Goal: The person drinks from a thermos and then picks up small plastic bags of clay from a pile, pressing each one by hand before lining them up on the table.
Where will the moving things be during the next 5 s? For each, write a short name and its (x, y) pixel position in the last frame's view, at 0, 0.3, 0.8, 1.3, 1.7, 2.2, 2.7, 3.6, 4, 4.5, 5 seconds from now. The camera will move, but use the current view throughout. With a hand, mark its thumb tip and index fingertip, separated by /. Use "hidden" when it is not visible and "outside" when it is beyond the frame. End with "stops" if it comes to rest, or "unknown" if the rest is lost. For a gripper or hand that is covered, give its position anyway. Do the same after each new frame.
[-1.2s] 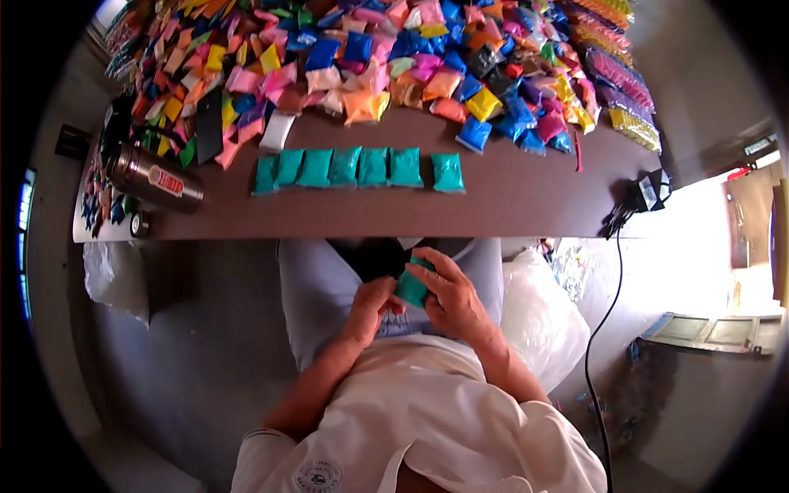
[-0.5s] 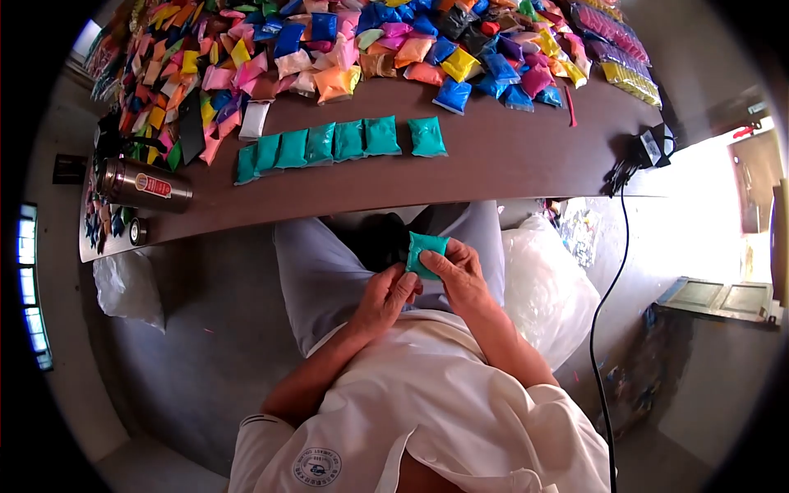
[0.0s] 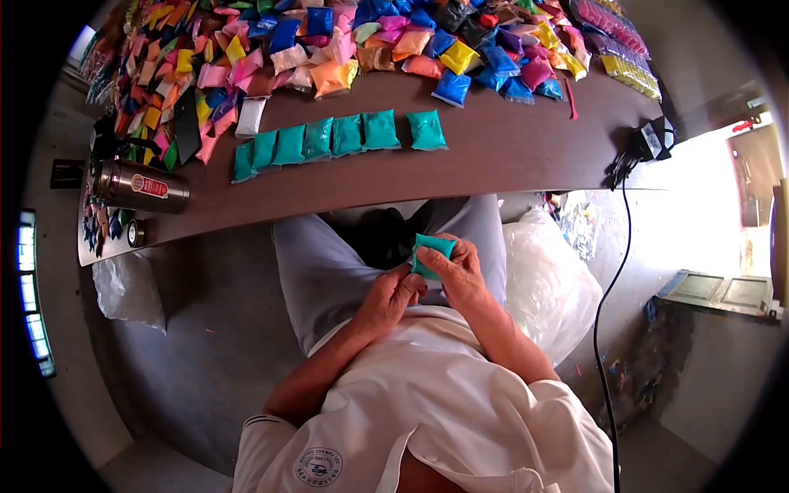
teal clay bag: (432, 255) (429, 254) (422, 258) (423, 269) (422, 259) (427, 254) (428, 252) (425, 248) (426, 250) (425, 251) (484, 146)
left hand: (420, 277)/(423, 284) (416, 275)/(421, 283) (410, 270)/(422, 291) (403, 266)/(421, 288) (397, 261)/(406, 285) (414, 269)/(416, 283) (414, 269)/(416, 281) (409, 265)/(412, 278) (411, 266)/(414, 280) (415, 268)/(416, 285) (405, 261)/(409, 282)
right hand: (424, 249)/(420, 254) (425, 264)/(420, 265) (445, 256)/(409, 248) (430, 269)/(422, 253) (435, 252)/(420, 251) (430, 252)/(424, 252) (426, 252)/(422, 252) (425, 258)/(416, 259) (429, 246)/(421, 249) (426, 252)/(422, 251) (479, 149)/(491, 132)

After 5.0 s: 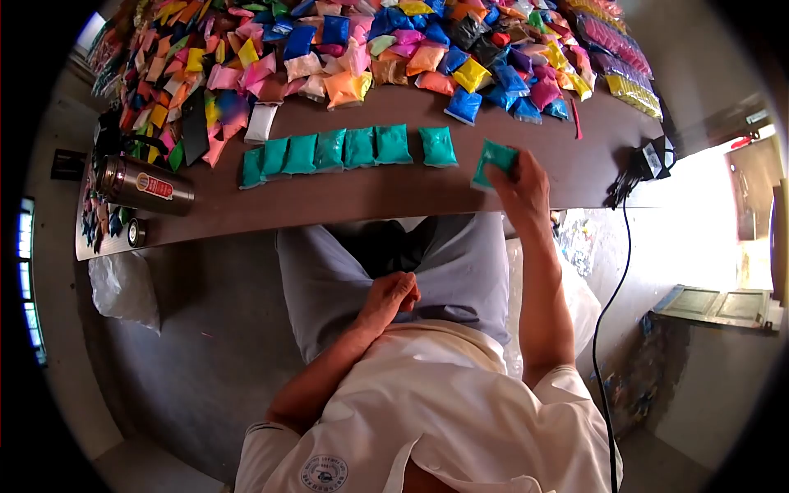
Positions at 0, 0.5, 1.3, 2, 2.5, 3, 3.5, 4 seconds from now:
teal clay bag: (494, 165) (473, 150) (475, 151) (465, 141) (451, 138) stops
teal clay bag: (438, 147) (438, 147) (438, 147) (438, 147) (426, 143) stops
left hand: (412, 275)/(415, 296) (393, 263)/(397, 281) (391, 255)/(394, 272) (392, 254)/(395, 271) (391, 254)/(396, 271) (394, 255)/(398, 271) (388, 251)/(396, 259) (389, 252)/(398, 254)
right hand: (491, 168)/(502, 151) (477, 131)/(487, 117) (476, 120)/(483, 109) (452, 153)/(463, 137) (439, 145)/(445, 128) (302, 198)/(296, 161) (252, 209)/(258, 163) (295, 203)/(309, 157)

